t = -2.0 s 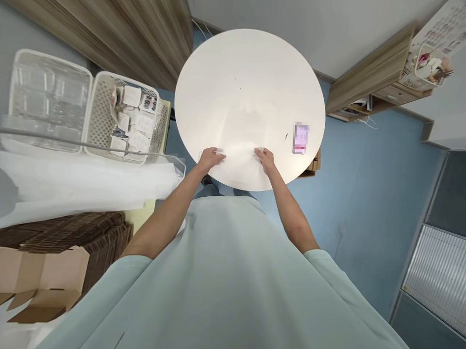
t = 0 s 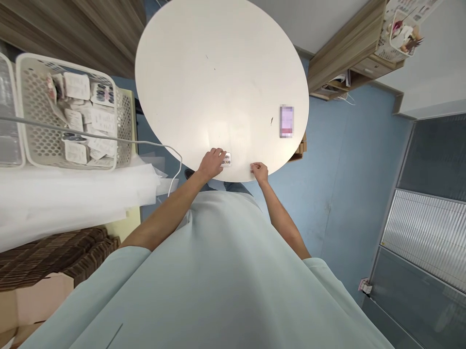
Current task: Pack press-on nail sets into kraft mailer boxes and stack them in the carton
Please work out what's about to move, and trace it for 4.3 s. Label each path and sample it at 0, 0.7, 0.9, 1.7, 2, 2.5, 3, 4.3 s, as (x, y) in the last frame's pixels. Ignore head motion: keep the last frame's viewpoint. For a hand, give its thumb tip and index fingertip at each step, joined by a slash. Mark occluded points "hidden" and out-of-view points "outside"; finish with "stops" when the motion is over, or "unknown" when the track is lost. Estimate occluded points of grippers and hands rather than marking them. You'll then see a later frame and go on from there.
translucent white foam wrapping sheet: (233, 145) (224, 138) (222, 139) (220, 139) (219, 139) (220, 138) (218, 137) (218, 130)
small press-on nail set: (225, 158) (221, 160) (221, 160) (223, 158) (222, 160) hidden hidden (221, 148)
left hand: (222, 167)/(228, 152) (218, 168)/(224, 153) (217, 167)/(220, 151) (213, 160)/(214, 162) (213, 160)/(214, 162) (227, 170)/(227, 156) (219, 173)/(227, 159) (214, 152)/(206, 140)
right hand: (251, 164)/(252, 166) (224, 167)/(226, 170) (221, 168)/(221, 171) (228, 161)/(230, 161) (228, 160)/(230, 161) (227, 160)/(229, 162) (233, 160)/(231, 160) (227, 150)/(229, 148)

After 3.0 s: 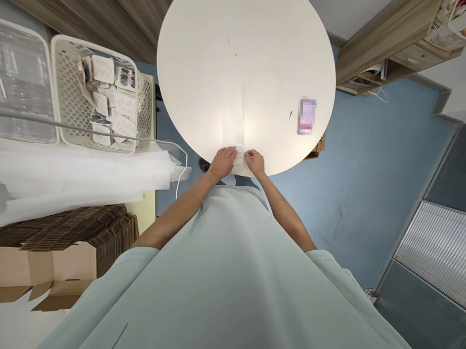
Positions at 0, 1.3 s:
left hand: (231, 165)/(239, 151) (228, 143)/(220, 131)
right hand: (246, 153)/(243, 153) (240, 142)/(243, 141)

